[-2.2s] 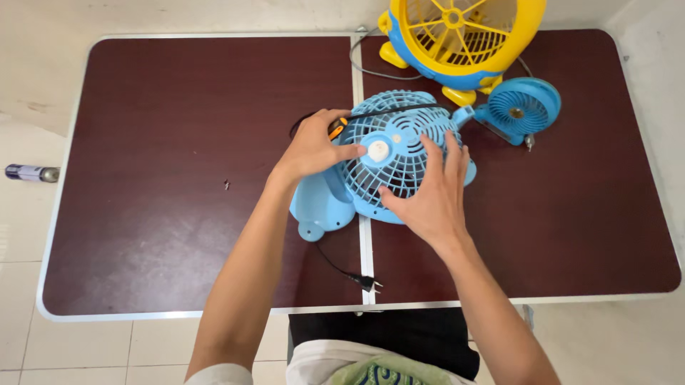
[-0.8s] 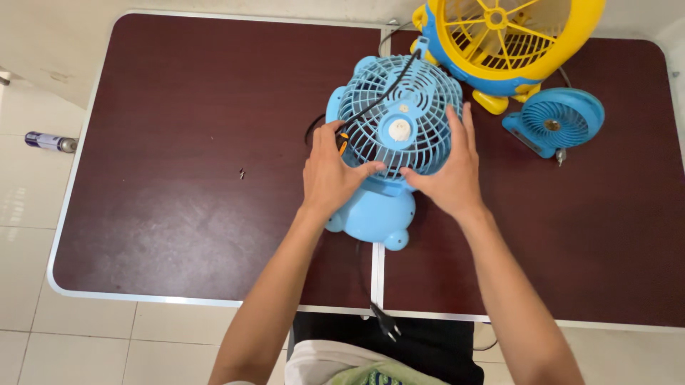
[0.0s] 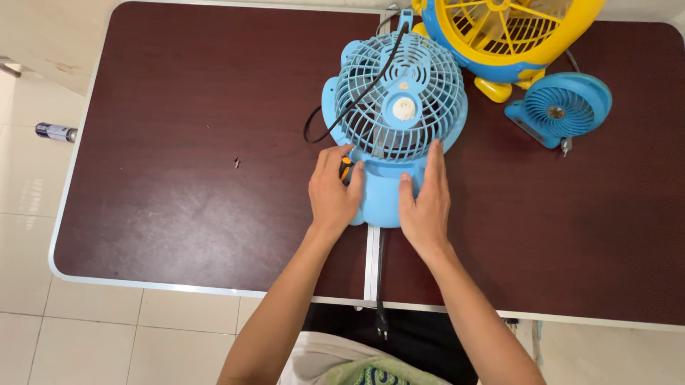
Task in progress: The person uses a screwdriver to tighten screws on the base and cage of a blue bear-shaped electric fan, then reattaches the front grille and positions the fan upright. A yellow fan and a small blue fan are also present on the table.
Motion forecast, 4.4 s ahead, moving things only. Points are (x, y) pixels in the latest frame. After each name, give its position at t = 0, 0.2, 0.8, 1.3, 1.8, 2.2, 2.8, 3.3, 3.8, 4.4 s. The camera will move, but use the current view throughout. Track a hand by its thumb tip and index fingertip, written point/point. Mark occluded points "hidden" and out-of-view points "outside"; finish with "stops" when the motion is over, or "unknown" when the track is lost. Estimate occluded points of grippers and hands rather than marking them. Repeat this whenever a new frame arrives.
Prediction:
blue bear-shaped fan: (393, 118) (391, 116) (380, 127) (380, 127) (380, 127) (380, 127) (380, 127) (380, 127) (380, 127) (384, 117)
orange and black screwdriver: (346, 169) (350, 169) (296, 174) (198, 177) (211, 174) (201, 172) (280, 169) (341, 206) stops
small metal screw: (237, 163) (237, 163) (237, 163) (235, 168) (234, 174) (230, 171) (316, 166) (363, 202) stops
left hand: (360, 163)/(351, 145) (363, 164)/(356, 150) (310, 165)/(307, 159) (207, 173)/(204, 170) (211, 181)/(210, 175) (209, 170)/(207, 169) (300, 170)/(297, 169) (351, 213)/(345, 209) stops
right hand: (408, 175)/(438, 141) (411, 170)/(441, 135) (343, 173)/(336, 160) (239, 174)/(232, 168) (227, 177)/(225, 173) (221, 175)/(214, 164) (307, 172)/(307, 168) (363, 209)/(362, 203) stops

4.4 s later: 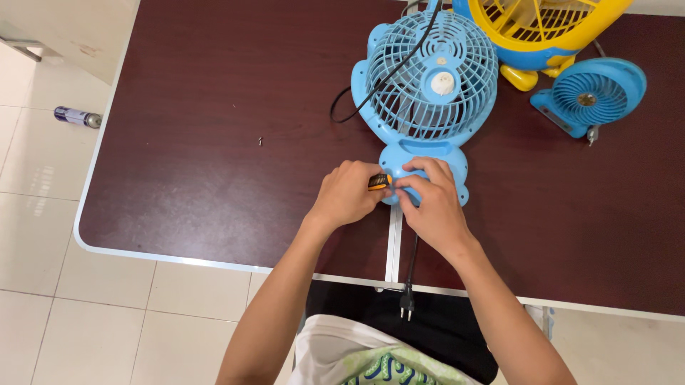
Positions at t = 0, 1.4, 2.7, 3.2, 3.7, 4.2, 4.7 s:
orange and black screwdriver: (378, 182) (397, 161) (400, 165) (402, 167) (395, 166) (394, 169) (404, 172)
left hand: (390, 192)/(382, 185) (399, 173)/(407, 144) (416, 170)/(404, 150) (400, 172)/(414, 155) (395, 172)/(406, 156) (409, 169)/(410, 157) (411, 177)/(408, 163)
right hand: (398, 194)/(399, 187) (398, 185)/(403, 175) (392, 184)/(402, 168) (394, 186)/(396, 167) (398, 187)/(391, 174) (395, 187)/(397, 175) (394, 189)/(393, 180)

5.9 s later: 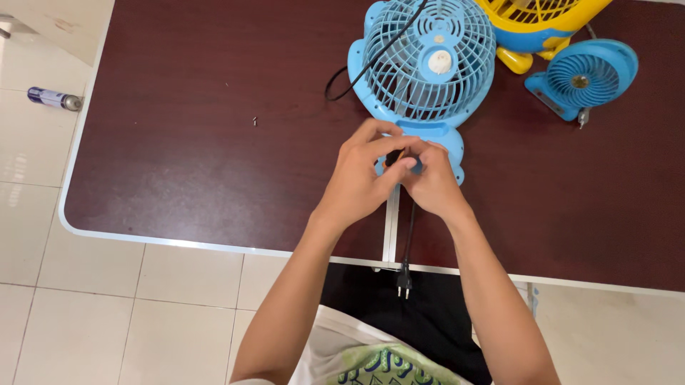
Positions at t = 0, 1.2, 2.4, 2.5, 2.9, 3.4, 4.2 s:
left hand: (408, 164)/(412, 143) (407, 158)/(400, 146) (403, 161)/(415, 144) (399, 162)/(416, 147) (405, 152)/(412, 139) (404, 163)/(404, 150) (406, 153)/(395, 148)

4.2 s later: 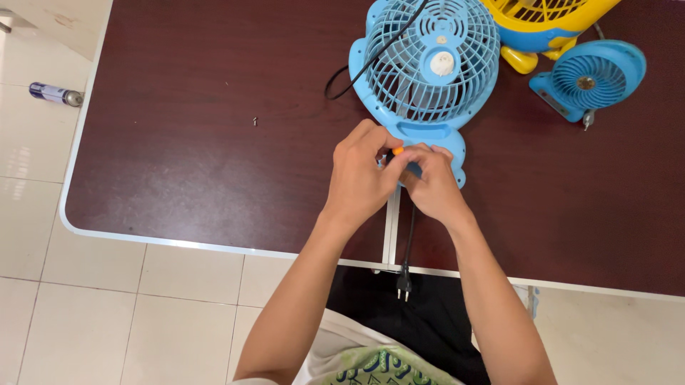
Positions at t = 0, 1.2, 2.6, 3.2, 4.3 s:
left hand: (409, 152)/(397, 146) (405, 160)/(398, 149) (400, 164)/(405, 145) (405, 162)/(404, 145) (404, 169)/(406, 140)

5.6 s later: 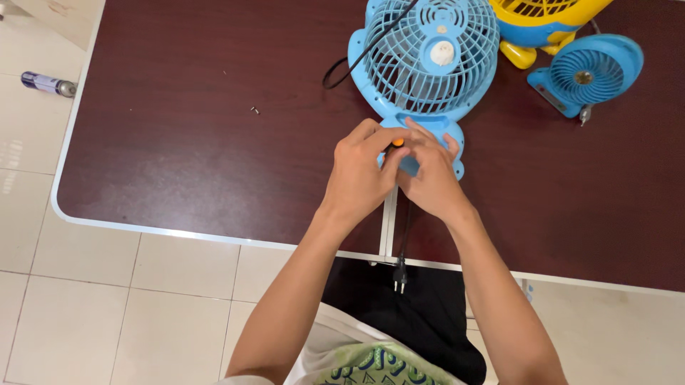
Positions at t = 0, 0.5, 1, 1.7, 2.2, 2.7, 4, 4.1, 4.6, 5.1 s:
orange and black screwdriver: (395, 145) (396, 156) (399, 147) (400, 151) (404, 152) (399, 153) (405, 159) (411, 163) (409, 154) (407, 144)
left hand: (404, 150)/(410, 133) (391, 158)/(415, 137) (410, 149)/(402, 141) (416, 153)/(402, 142) (413, 159)/(411, 143) (401, 162)/(410, 146) (408, 166)/(425, 140) (417, 169)/(427, 144) (417, 156)/(423, 133) (411, 153)/(418, 114)
right hand: (394, 173)/(393, 150) (392, 166)/(388, 156) (397, 168)/(390, 156) (397, 170)/(394, 161) (394, 179)/(394, 152) (398, 179)/(401, 150) (392, 190)/(411, 143) (392, 179)/(410, 142) (400, 169)/(415, 139) (390, 181)/(414, 138)

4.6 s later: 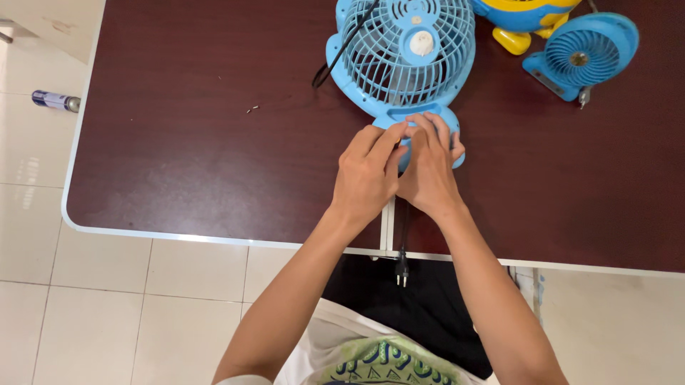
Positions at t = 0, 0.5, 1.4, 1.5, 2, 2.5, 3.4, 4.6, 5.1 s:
orange and black screwdriver: (392, 146) (389, 136) (387, 143) (384, 142) (384, 147) (383, 138) (383, 124) (324, 121) (338, 126)
left hand: (401, 148)/(404, 124) (394, 146)/(396, 105) (397, 149)/(393, 133) (396, 147)/(392, 132) (392, 154)/(389, 133) (355, 137)/(368, 110) (387, 138)/(392, 102) (401, 125)/(407, 71) (417, 121)/(423, 71)
right hand: (392, 163)/(403, 132) (382, 175)/(402, 131) (384, 183)/(388, 157) (383, 177)/(389, 156) (387, 174)/(394, 159) (372, 182)/(403, 116) (413, 174)/(419, 116) (468, 154)/(448, 119) (488, 138)/(463, 109)

